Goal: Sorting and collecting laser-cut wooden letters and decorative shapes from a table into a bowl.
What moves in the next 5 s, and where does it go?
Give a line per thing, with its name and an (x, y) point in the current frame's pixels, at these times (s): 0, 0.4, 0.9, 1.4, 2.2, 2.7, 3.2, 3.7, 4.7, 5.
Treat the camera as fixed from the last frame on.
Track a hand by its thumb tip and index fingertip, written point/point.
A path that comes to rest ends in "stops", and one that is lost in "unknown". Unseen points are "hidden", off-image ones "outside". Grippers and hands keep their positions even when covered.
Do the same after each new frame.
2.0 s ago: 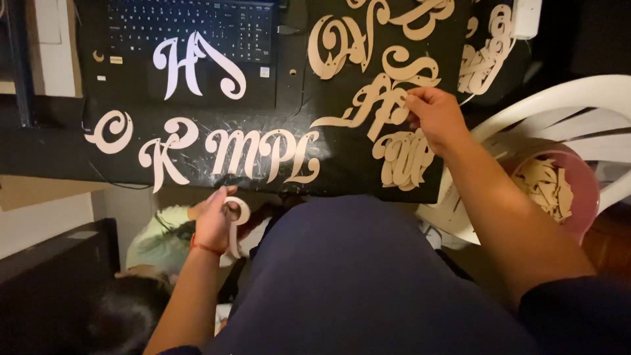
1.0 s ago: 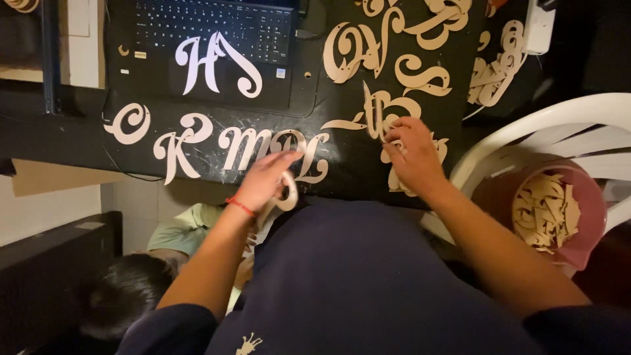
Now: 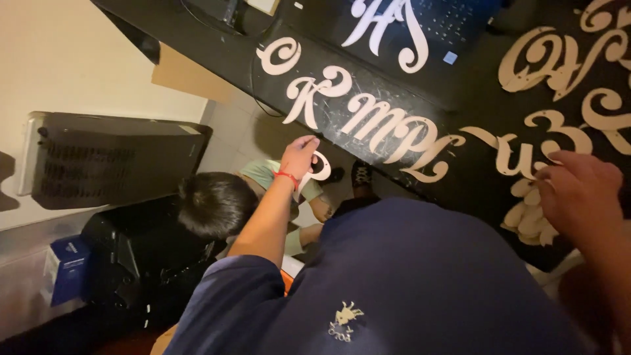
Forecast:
wooden script letter R: (314, 170) (323, 183) (305, 219) (300, 216) (291, 211) (304, 185) (335, 170) (397, 152) (513, 117) (504, 121)
wooden script letter U: (519, 158) (539, 150) (558, 135) (586, 134) (620, 142) outside outside outside outside outside
left hand: (316, 138)/(318, 139) (332, 152)/(334, 154) (320, 200)/(322, 206) (312, 230)/(315, 232) (311, 190)/(319, 202) (305, 151)/(321, 161) (342, 137)/(351, 143) (402, 118)/(406, 121) (526, 89)/(525, 92) (515, 89)/(516, 93)
right hand: (543, 179)/(545, 175) (539, 174)/(545, 180) (556, 168)/(565, 167) (573, 168)/(579, 170) (608, 171)/(614, 173) (628, 179)/outside outside (617, 213)/outside (613, 256)/(620, 262) outside

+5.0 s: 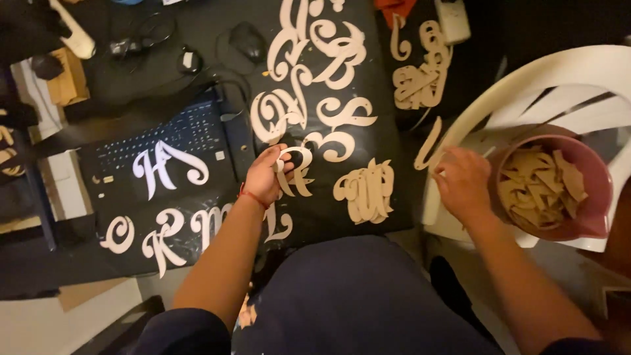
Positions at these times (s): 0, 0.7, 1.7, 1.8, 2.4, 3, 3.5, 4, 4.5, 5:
wooden script letter R: (293, 168) (258, 214) (233, 237) (231, 238) (211, 260) (220, 266) (215, 285) (232, 302) (234, 297) (233, 296)
wooden script letter U: (429, 145) (428, 140) (425, 142) (426, 143) (421, 142) (349, 126) (351, 121) (344, 118) (359, 103) (354, 114)
left hand: (277, 148)/(284, 146) (234, 196)/(242, 194) (205, 221)/(214, 219) (202, 224)/(211, 219) (187, 248)/(192, 243) (193, 254)/(202, 250) (183, 278)/(192, 272) (201, 302)/(208, 293) (202, 296)/(209, 290) (203, 294)/(207, 287)
right hand: (431, 174)/(439, 172) (431, 169)/(439, 170) (434, 174)/(437, 170) (433, 173)/(439, 174) (435, 168)/(436, 148) (369, 134)/(372, 138) (376, 131)/(370, 126) (365, 111)/(363, 116) (378, 97)/(377, 95) (373, 104)/(374, 102)

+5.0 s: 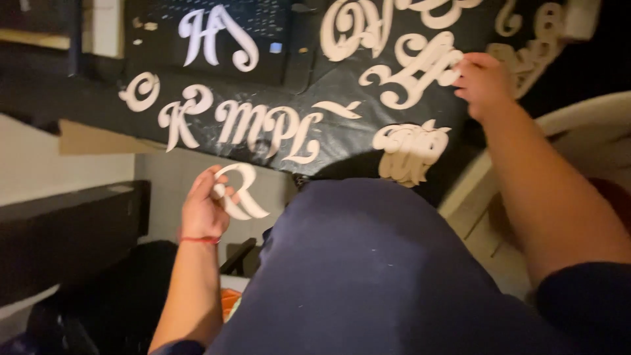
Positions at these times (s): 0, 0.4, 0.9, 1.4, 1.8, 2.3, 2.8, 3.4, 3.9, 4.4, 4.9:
wooden script letter R: (238, 190) (252, 175) (292, 177) (249, 190) (229, 229) (244, 246) (227, 215) (207, 209) (200, 216) stops
wooden script letter U: (432, 65) (424, 58) (315, 147) (255, 153) (230, 193) (238, 212) (226, 179) (211, 172) (198, 179) stops
wooden script letter S: (414, 52) (414, 52) (414, 52) (414, 52) (417, 47) (402, 53) (387, 42) (400, 40) stops
left hand: (211, 174)/(217, 170) (225, 157)/(232, 152) (301, 167)/(301, 158) (251, 171)/(252, 171) (224, 208)/(228, 218) (236, 228)/(240, 237) (221, 194)/(221, 209) (205, 187)/(206, 189) (193, 193)/(199, 197) (192, 188)/(199, 191) (191, 192)/(197, 197)
right hand: (459, 62)/(461, 60) (446, 63)/(448, 55) (336, 138)/(331, 130) (393, 115)/(390, 106) (399, 64)/(414, 35) (394, 67)/(393, 38) (394, 76)/(378, 50) (340, 120)/(334, 107) (364, 112)/(356, 101) (367, 112)/(362, 104) (433, 24)/(423, 15)

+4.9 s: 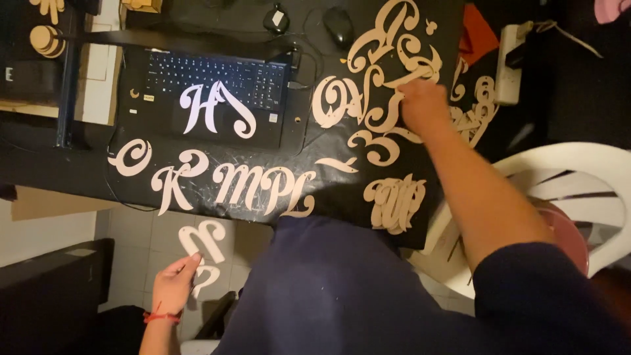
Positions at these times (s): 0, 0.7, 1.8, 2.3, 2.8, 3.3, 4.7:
wooden script letter R: (205, 278) (208, 294) hidden hidden (220, 329) (222, 334) (316, 190)
wooden script letter U: (202, 241) (204, 259) (210, 313) (215, 308) (218, 297) (221, 298) (341, 156)
wooden script letter S: (381, 106) (381, 106) (381, 106) (381, 106) (381, 106) (383, 107) (433, 161)
wooden script letter B: (414, 71) (433, 48) (433, 68) stops
curly wooden script letter: (368, 47) (368, 47) (367, 44) (370, 39) (403, 24) (409, 35) (409, 35)
left hand: (197, 256)/(201, 260) (200, 274)/(200, 277) (205, 319)/(206, 324) (214, 320)/(216, 333) (215, 309)/(213, 317) (218, 308)/(218, 318) (324, 166)/(318, 175)
right hand: (410, 97)/(399, 89) (428, 37)/(429, 32) (387, 56)/(382, 36) (405, 37)/(392, 38) (402, 40)/(402, 26) (404, 96)/(386, 98) (456, 173)/(453, 160)

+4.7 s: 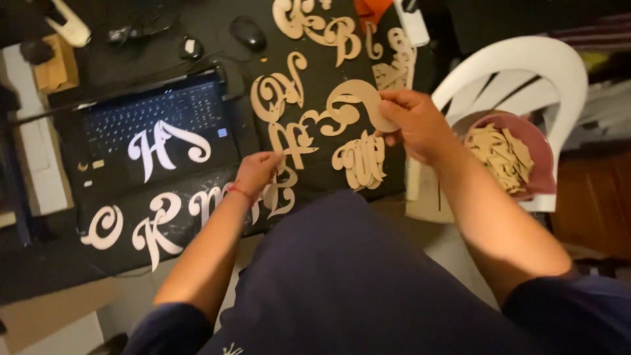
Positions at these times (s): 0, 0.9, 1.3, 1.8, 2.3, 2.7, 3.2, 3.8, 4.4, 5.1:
wooden script letter R: (283, 180) (278, 194) (272, 202) (268, 226) (260, 227) (248, 240) (243, 240) (260, 224) (277, 220) (290, 206)
wooden script letter U: (291, 141) (269, 154) (255, 168) (245, 194) (237, 196) (224, 211) (223, 211) (244, 192) (269, 185) (290, 163)
wooden script letter S: (363, 106) (419, 84) (386, 101) (359, 91) (355, 94) (356, 89) stops
second wooden script letter U: hidden hidden hidden hidden hidden hidden (281, 96) (296, 96) (276, 176) (294, 157)
left hand: (280, 156)/(279, 167) (266, 164)/(266, 179) (254, 178)/(257, 182) (246, 203)/(250, 207) (240, 204)/(245, 207) (225, 219)/(236, 221) (225, 221)/(235, 226) (244, 200)/(252, 208) (265, 194)/(267, 200) (290, 180)/(287, 181)
right hand: (383, 105)/(377, 96) (426, 64)/(424, 56) (374, 97)/(374, 89) (355, 78)/(355, 78) (353, 89)/(354, 87) (303, 99)/(289, 86) (292, 90)/(290, 91) (298, 98)/(296, 102) (279, 157)/(274, 156) (309, 147)/(308, 144)

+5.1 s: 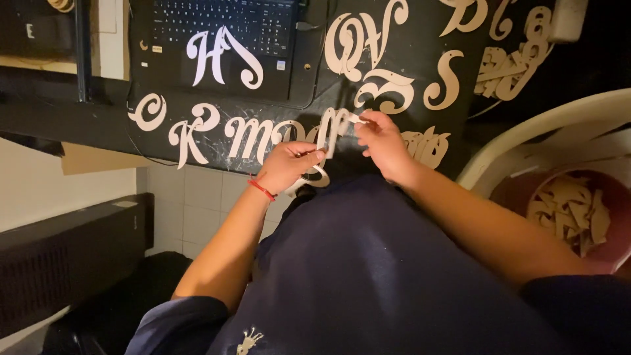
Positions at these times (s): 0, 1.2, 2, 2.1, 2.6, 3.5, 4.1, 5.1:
wooden script letter R: (312, 178) (289, 164) (365, 111) (372, 109) (457, 92) (454, 85) (462, 75) (449, 81)
wooden script letter U: (333, 131) (365, 84) (368, 79) stops
second wooden script letter U: (340, 126) (369, 82) (372, 78) stops
slim curved wooden piece: hidden hidden (321, 163) (323, 162) (347, 161) (405, 106) (454, 82) hidden
left hand: (322, 154)/(320, 151) (275, 147)/(284, 137) (322, 175)/(333, 154) (324, 172)/(334, 154) (342, 168)/(351, 156) (394, 121)/(400, 105) (445, 89)/(448, 84) (356, 155)/(360, 153)
right hand: (359, 125)/(361, 119) (376, 77)/(394, 50) (379, 105)/(376, 104) (387, 101)/(384, 100) (476, 92)/(473, 89) (475, 80)/(472, 78) (492, 65)/(486, 59) (474, 71)/(475, 58)

